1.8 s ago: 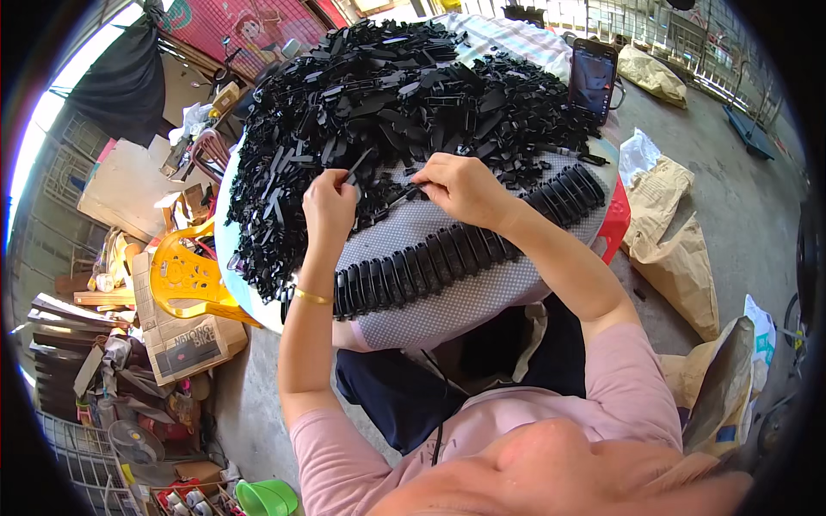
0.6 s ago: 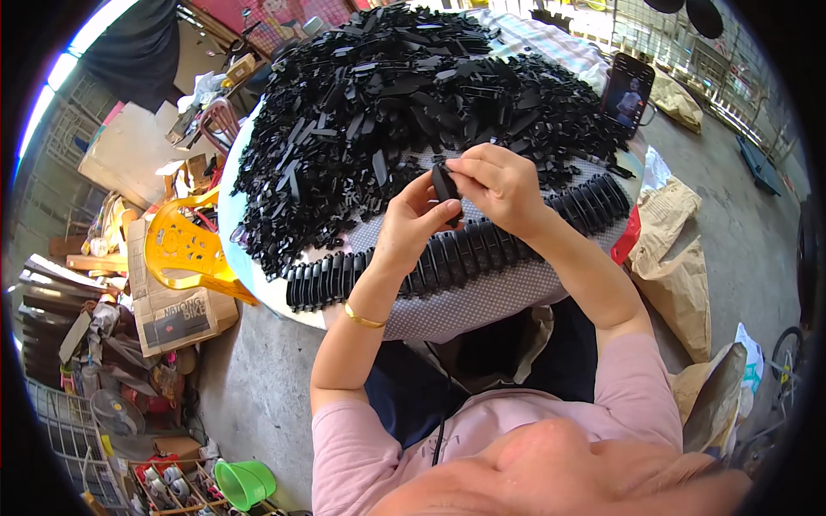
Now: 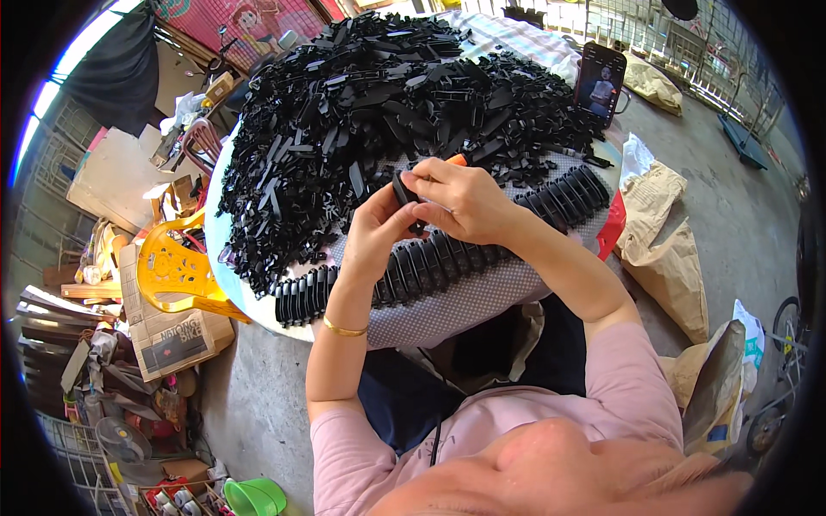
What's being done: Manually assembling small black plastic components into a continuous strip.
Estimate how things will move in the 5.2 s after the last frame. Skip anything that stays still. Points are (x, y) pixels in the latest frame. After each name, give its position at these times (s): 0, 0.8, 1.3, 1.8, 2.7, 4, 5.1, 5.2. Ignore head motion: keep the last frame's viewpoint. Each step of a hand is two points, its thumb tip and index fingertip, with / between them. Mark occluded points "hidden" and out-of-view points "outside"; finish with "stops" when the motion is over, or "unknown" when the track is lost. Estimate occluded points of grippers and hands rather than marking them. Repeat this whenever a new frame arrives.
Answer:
orange-handled screwdriver: (452, 163) (452, 163) (415, 185) (440, 159) (491, 110) (590, 135) (569, 134) (575, 136)
black plastic clip: (405, 196) (270, 303) stops
left hand: (412, 202)/(416, 185) (264, 292)/(259, 286) (270, 298)/(267, 287) (268, 302)/(264, 276) (266, 295)/(274, 275) (602, 110)/(595, 121) (587, 111)/(580, 124) (590, 116)/(583, 128)
right hand: (415, 209)/(410, 180) (428, 185)/(425, 177) (438, 183)/(429, 168) (441, 178)/(429, 174) (491, 117)/(471, 98) (579, 115)/(574, 129) (557, 122)/(550, 136) (562, 122)/(555, 138)

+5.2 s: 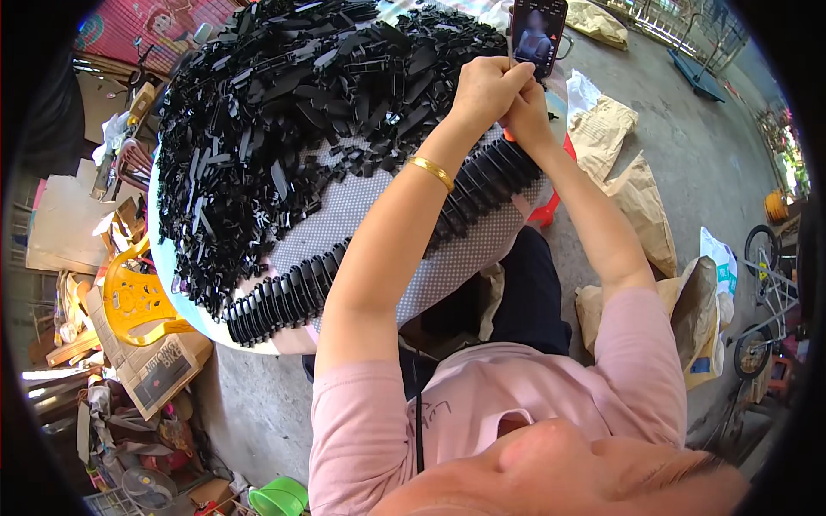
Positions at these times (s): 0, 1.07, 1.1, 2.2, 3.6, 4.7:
orange-handled screwdriver: (510, 93) (495, 100) (495, 100) (472, 110) (440, 119) (425, 127)
left hand: (526, 70)/(519, 82) (511, 76)/(503, 90) (511, 76)/(503, 91) (490, 85)/(483, 95) (448, 91)/(450, 102) (436, 98)/(434, 113)
right hand: (494, 79)/(488, 96) (478, 85)/(473, 94) (478, 86)/(472, 95) (453, 105)/(448, 115) (419, 122)/(418, 127) (405, 122)/(406, 138)

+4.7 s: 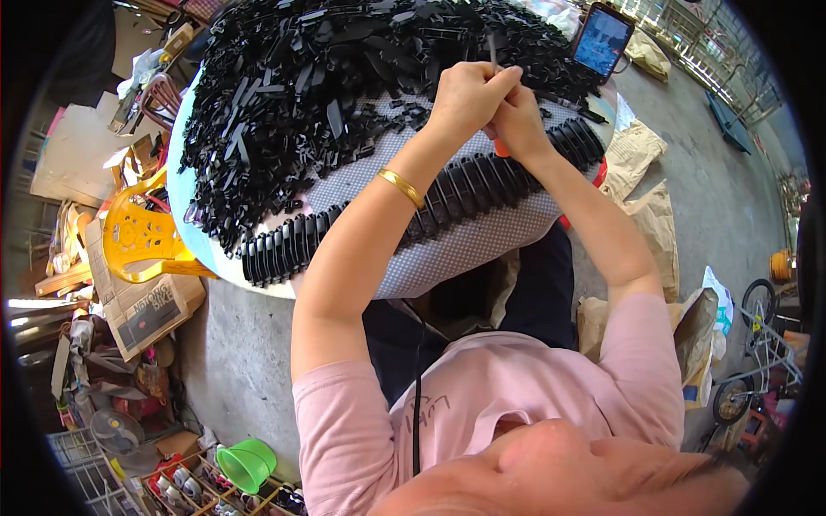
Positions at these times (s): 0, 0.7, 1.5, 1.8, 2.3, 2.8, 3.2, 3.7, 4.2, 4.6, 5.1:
orange-handled screwdriver: (497, 97) (491, 119) (465, 100) (455, 107) (430, 109) (445, 107) (431, 118) (436, 115) (399, 124) (391, 133) (379, 139)
left hand: (517, 72)/(507, 86) (507, 96)/(505, 104) (482, 82)/(481, 96) (472, 87)/(471, 102) (441, 88)/(445, 99) (459, 83)/(455, 99) (441, 94)/(442, 104) (442, 90)/(441, 105) (406, 100)/(414, 109) (395, 112)/(404, 122) (380, 114)/(388, 123)
right hand: (479, 87)/(476, 103) (468, 115)/(466, 122) (448, 102)/(447, 117) (436, 111)/(435, 125) (418, 117)/(414, 123) (424, 112)/(422, 123) (414, 123)/(411, 131) (413, 110)/(413, 133) (387, 125)/(388, 139) (374, 135)/(378, 151) (361, 140)/(364, 156)

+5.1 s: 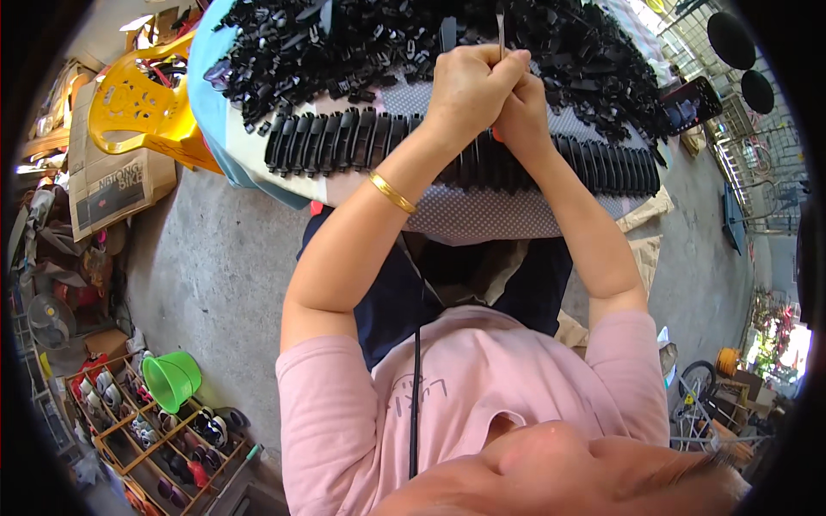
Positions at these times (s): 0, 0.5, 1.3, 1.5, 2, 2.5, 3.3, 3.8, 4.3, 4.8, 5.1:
orange-handled screwdriver: (499, 77) (479, 77) (476, 74) (460, 70) (444, 68) (438, 59) (392, 73) (382, 62) (367, 64) (355, 60) (334, 60)
left hand: (521, 56)/(512, 69) (500, 55)/(493, 68) (493, 48)/(482, 61) (476, 46)/(468, 62) (460, 39)/(454, 56) (454, 38)/(448, 49) (404, 28)/(409, 47) (393, 29)/(397, 44) (376, 31)/(383, 41) (362, 32)/(370, 41) (339, 31)/(348, 40)
right hand: (481, 68)/(471, 85) (460, 69)/(453, 88) (454, 62)/(445, 75) (437, 60)/(430, 76) (422, 58)/(415, 74) (418, 51)/(411, 69) (368, 55)/(365, 76) (359, 49)/(355, 71) (347, 50)/(346, 76) (334, 55)/(334, 78) (311, 58)/(313, 79)

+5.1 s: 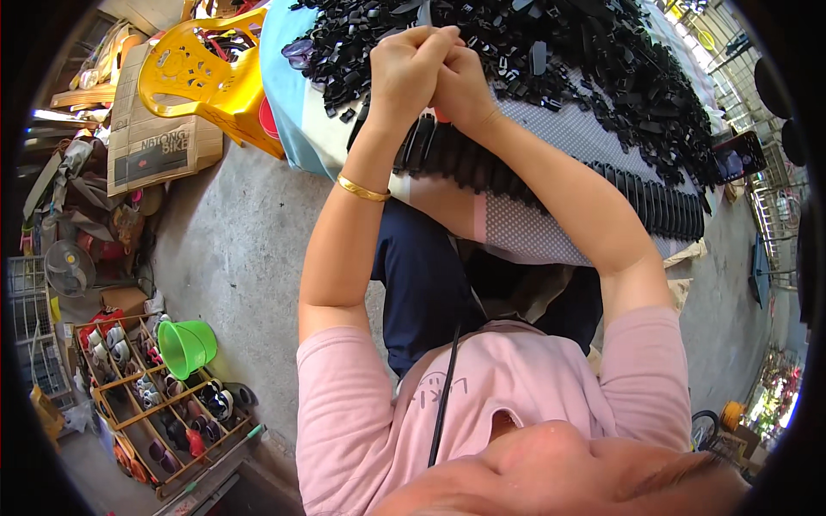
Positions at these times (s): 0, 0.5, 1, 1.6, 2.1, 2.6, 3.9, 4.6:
orange-handled screwdriver: (436, 59) (431, 62) (403, 60) (387, 57) (389, 53) (371, 57) (357, 53) (578, 85)
bunch of assembled black clips: (643, 203) (643, 203) (643, 203) (643, 203) (643, 203) (643, 203) (643, 203) (681, 227)
left hand: (449, 31)/(452, 42) (445, 39)/(455, 47) (418, 36)/(430, 43) (397, 35)/(410, 41) (393, 29)/(404, 40) (375, 31)/(389, 39) (352, 21)/(365, 25) (626, 245)/(637, 195)
right hand: (413, 52)/(410, 73) (414, 59)/(408, 72) (388, 59)/(386, 74) (370, 57)/(369, 73) (366, 55)/(367, 78) (353, 56)/(353, 73) (333, 47)/(339, 62) (698, 184)/(703, 182)

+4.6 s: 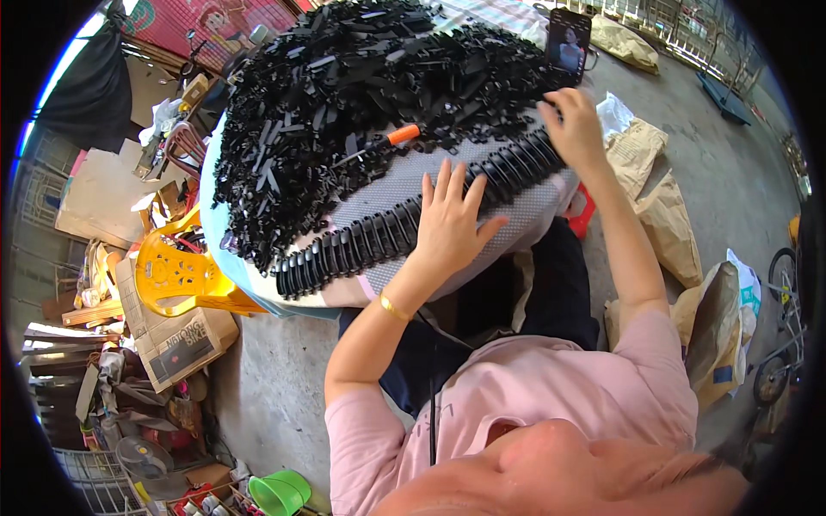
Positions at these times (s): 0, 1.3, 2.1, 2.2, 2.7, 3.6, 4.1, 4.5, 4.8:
bunch of assembled black clips: (519, 165) (502, 282) hidden hidden hidden hidden hidden hidden hidden
bunch of assembled black clips: (387, 233) (387, 233) (423, 242) (446, 255) (502, 303) hidden hidden hidden hidden
bunch of assembled black clips: (310, 266) (310, 266) (310, 266) (310, 266) (310, 266) (331, 258) (430, 270) (476, 286) hidden
left hand: (501, 220)/(477, 176) (479, 324)/(488, 304) (417, 239)/(397, 219) (434, 251)/(411, 226) (484, 309)/(490, 290) (325, 257)/(301, 251) (426, 281)/(404, 252) (467, 307)/(471, 291) (476, 326)/(485, 309)
right hand: (533, 108)/(540, 100) (504, 294)/(504, 272) (440, 254)/(439, 215) (459, 268)/(457, 229) (495, 297)/(493, 269) (356, 300)/(334, 256) (457, 296)/(435, 275) (492, 312)/(480, 293) (510, 301)/(503, 283)

